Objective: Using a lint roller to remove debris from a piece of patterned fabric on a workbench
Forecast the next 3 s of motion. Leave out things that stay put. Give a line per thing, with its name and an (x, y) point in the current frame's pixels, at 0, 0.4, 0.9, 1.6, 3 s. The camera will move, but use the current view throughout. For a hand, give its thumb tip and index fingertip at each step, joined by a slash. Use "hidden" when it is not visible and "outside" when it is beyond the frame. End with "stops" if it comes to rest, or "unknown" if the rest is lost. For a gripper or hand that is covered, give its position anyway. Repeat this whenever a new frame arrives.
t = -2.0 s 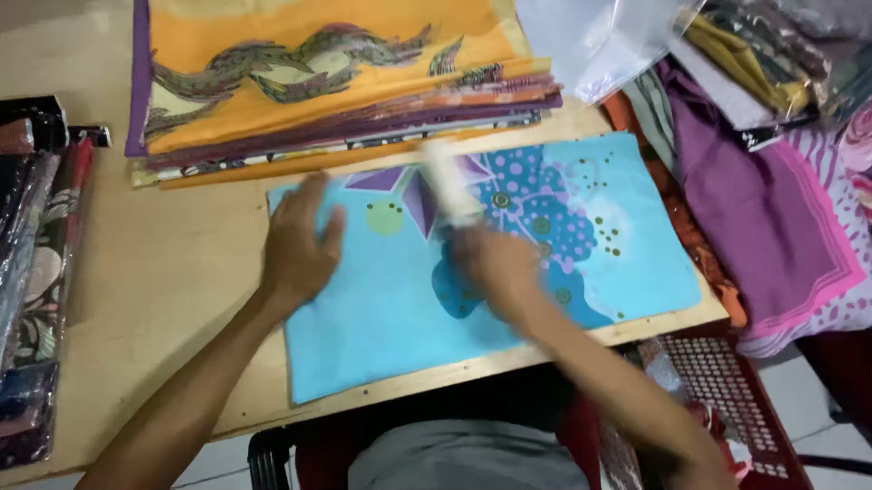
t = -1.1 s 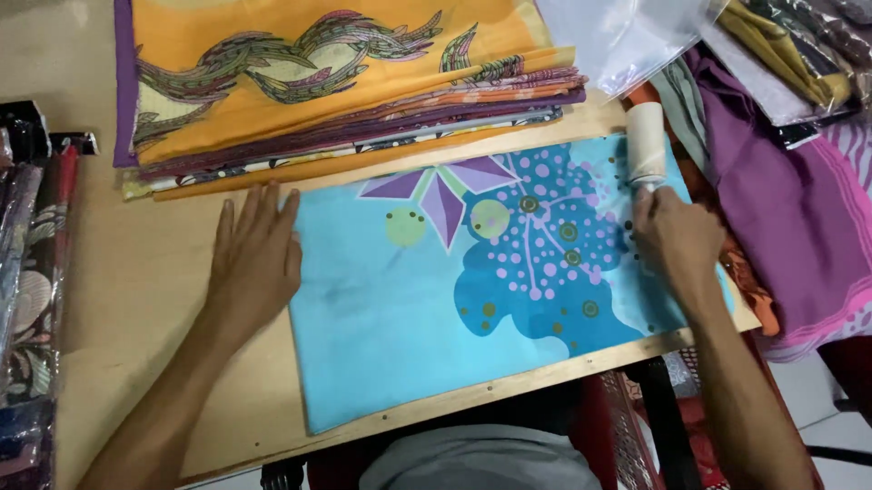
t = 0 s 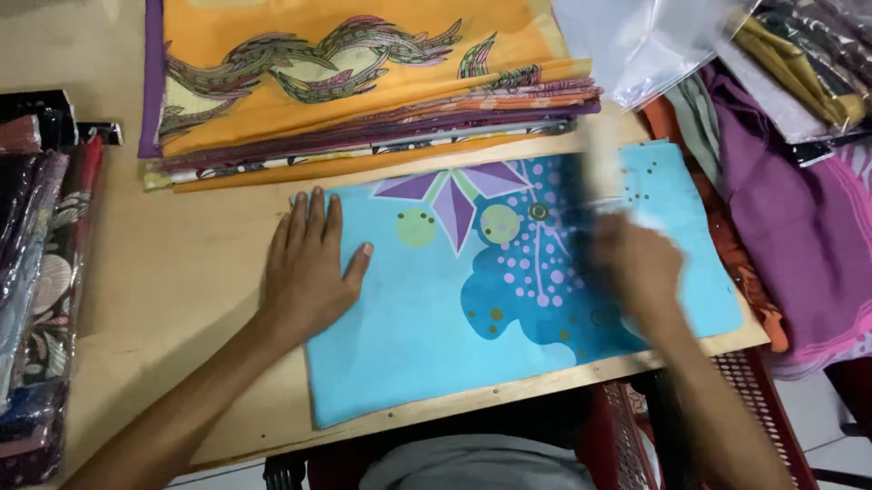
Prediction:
white lint roller: (601, 161) (423, 210) (603, 157) (587, 169) (645, 174)
left hand: (370, 248)/(335, 201) (347, 251)/(329, 200) (349, 249)/(328, 200) (335, 245)/(316, 199) (382, 290)/(366, 223)
right hand: (603, 242)/(609, 243) (452, 267)/(456, 261) (610, 231)/(619, 238) (589, 247)/(601, 219) (644, 228)/(668, 232)

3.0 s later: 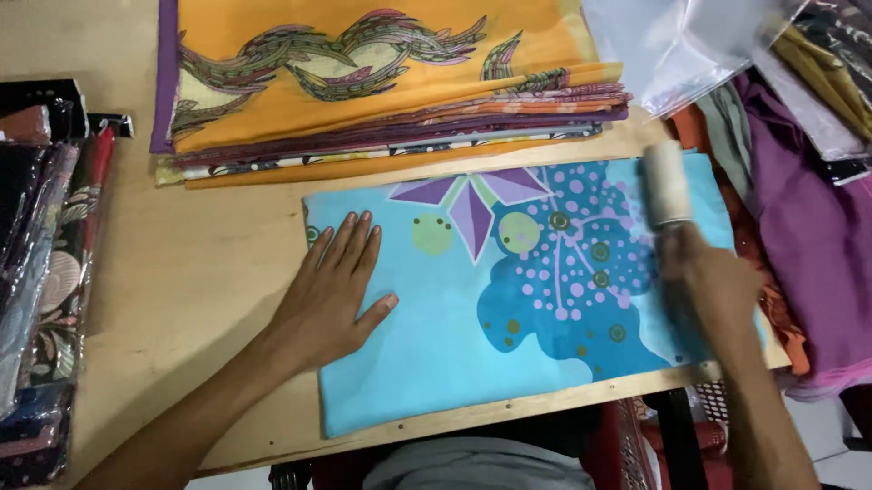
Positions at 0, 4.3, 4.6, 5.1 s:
white lint roller: (668, 185) (732, 276) (554, 327) (668, 264)
left hand: (394, 299)/(380, 229) (394, 482)/(384, 485) (394, 459)/(383, 464) (399, 430)/(386, 438)
right hand: (664, 242)/(688, 246) (727, 339)/(743, 355) (590, 385)/(609, 394) (675, 330)/(690, 345)

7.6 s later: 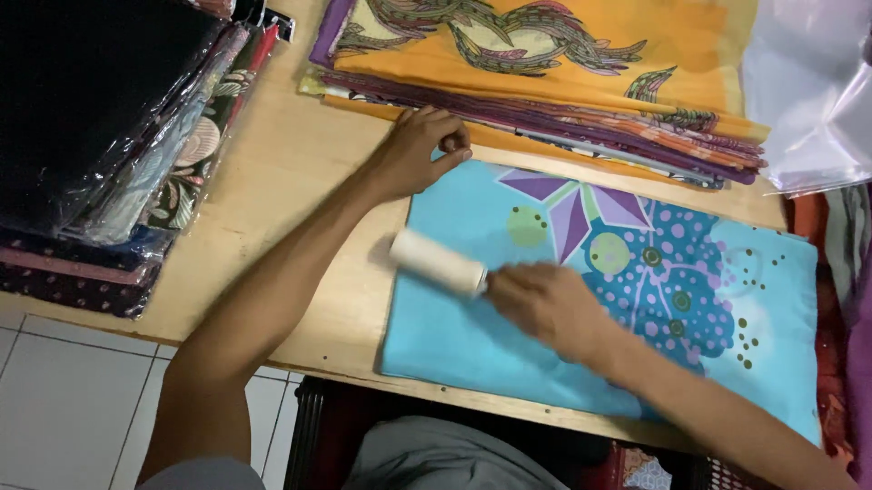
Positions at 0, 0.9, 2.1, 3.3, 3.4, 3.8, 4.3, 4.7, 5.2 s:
white lint roller: (439, 264) (436, 409) (444, 219) (543, 222) (522, 230) (656, 223) (597, 246) (741, 254) (532, 282)
left hand: (463, 156)/(461, 152) (469, 144)/(469, 138) (538, 400)/(591, 382) (489, 233)/(499, 195) (485, 228)/(492, 178) (494, 229)/(488, 171) (495, 230)/(492, 168) (510, 266)/(529, 203) (510, 263)/(531, 202)
right hand: (502, 302)/(495, 306) (507, 424)/(518, 420) (494, 240)/(494, 233) (556, 279)/(563, 284) (537, 285)/(545, 291) (648, 288)/(657, 285) (611, 329)/(613, 323) (724, 332)/(732, 313) (562, 347)/(567, 346)

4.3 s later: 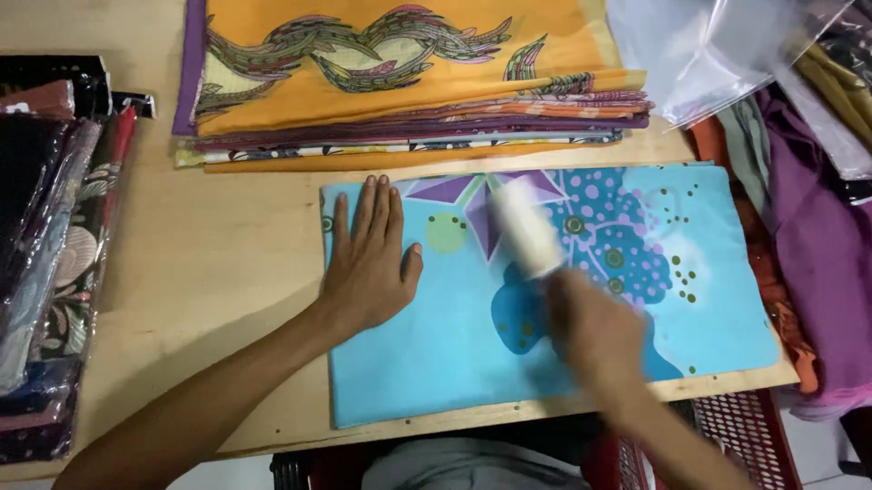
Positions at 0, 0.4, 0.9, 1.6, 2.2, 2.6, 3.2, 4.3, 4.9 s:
white lint roller: (527, 230) (664, 194) (474, 285) (523, 282) (687, 220) (587, 266) (505, 330) (727, 266) (627, 310)
left hand: (419, 248)/(397, 189) (442, 280)/(442, 213) (442, 277)/(444, 212) (456, 302)/(465, 231) (457, 305)/(467, 241) (459, 314)/(484, 268) (476, 360)/(477, 253) (472, 370)/(491, 282) (475, 404)/(498, 287)
right hand: (562, 306)/(563, 299) (671, 272)/(673, 252) (519, 340)/(524, 337) (562, 349)/(565, 334) (684, 295)/(691, 279) (608, 339)/(613, 326) (549, 390)/(553, 380) (720, 322)/(728, 332) (644, 378)/(644, 369)

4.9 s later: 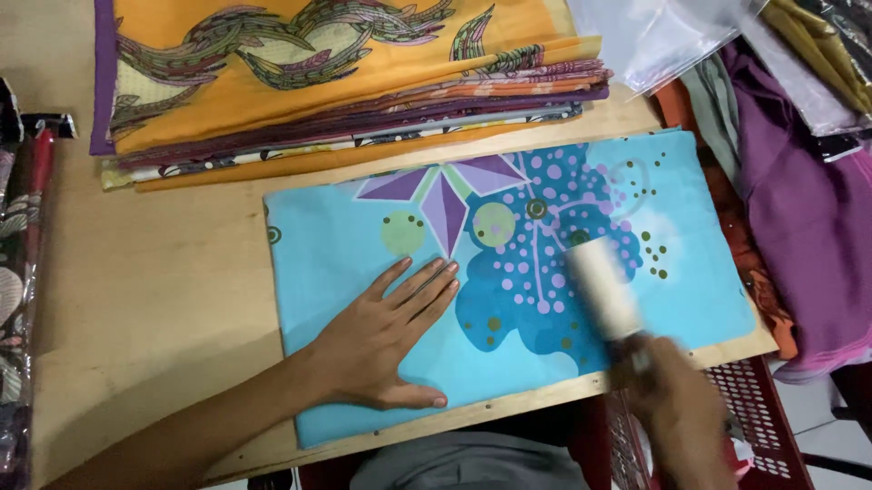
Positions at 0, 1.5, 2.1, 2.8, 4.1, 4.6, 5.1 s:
white lint roller: (605, 290) (631, 304) (568, 350) (507, 316) (561, 214) (697, 152) outside
left hand: (448, 407)/(462, 285) (446, 412)/(463, 287) (448, 414)/(464, 288) (397, 269)/(379, 197) stops
right hand: (625, 359)/(625, 348) (642, 381)/(652, 375) (588, 390)/(591, 378) (559, 374)/(556, 365) (594, 273)/(601, 266) (700, 201)/(713, 203) (652, 18)/(642, 41)

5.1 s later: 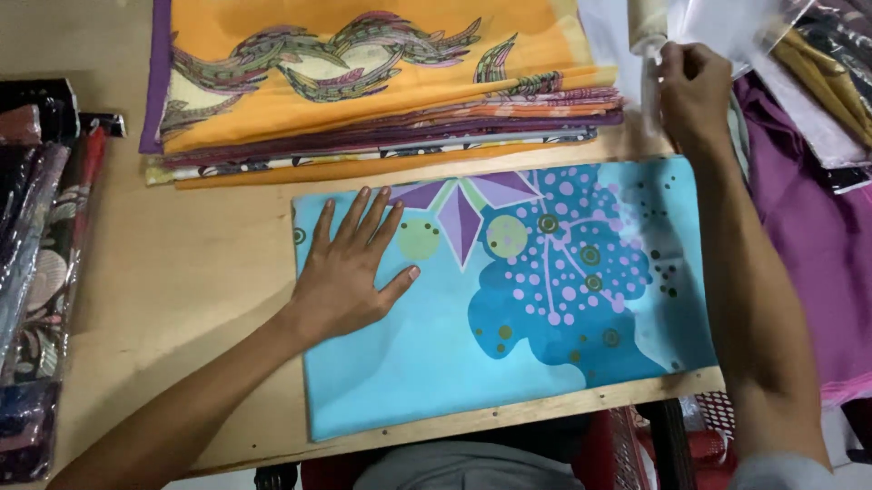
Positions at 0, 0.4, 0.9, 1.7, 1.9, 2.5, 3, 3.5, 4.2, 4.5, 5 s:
white lint roller: (647, 22) (621, 26) (621, 26) (621, 26) (621, 26) (621, 26) (621, 26) (642, 19) (475, 208) (676, 168) (442, 236)
left hand: (416, 273)/(402, 203) (393, 228)/(383, 186) (367, 203)/(358, 196) (355, 195)/(348, 198) (355, 196)/(348, 197) (425, 271)/(419, 212) (420, 268)/(402, 200) (419, 266)/(399, 199) (418, 269)/(397, 206) stops
right hand: (666, 49)/(657, 69) (642, 157)/(648, 155) (631, 164)/(649, 162) (635, 152)/(648, 150) (634, 150)/(651, 151) (575, 236)/(577, 189) (643, 173)/(655, 158) (636, 80)/(640, 64) (512, 277)/(509, 264) (671, 232)/(686, 228) (491, 298)/(485, 278)

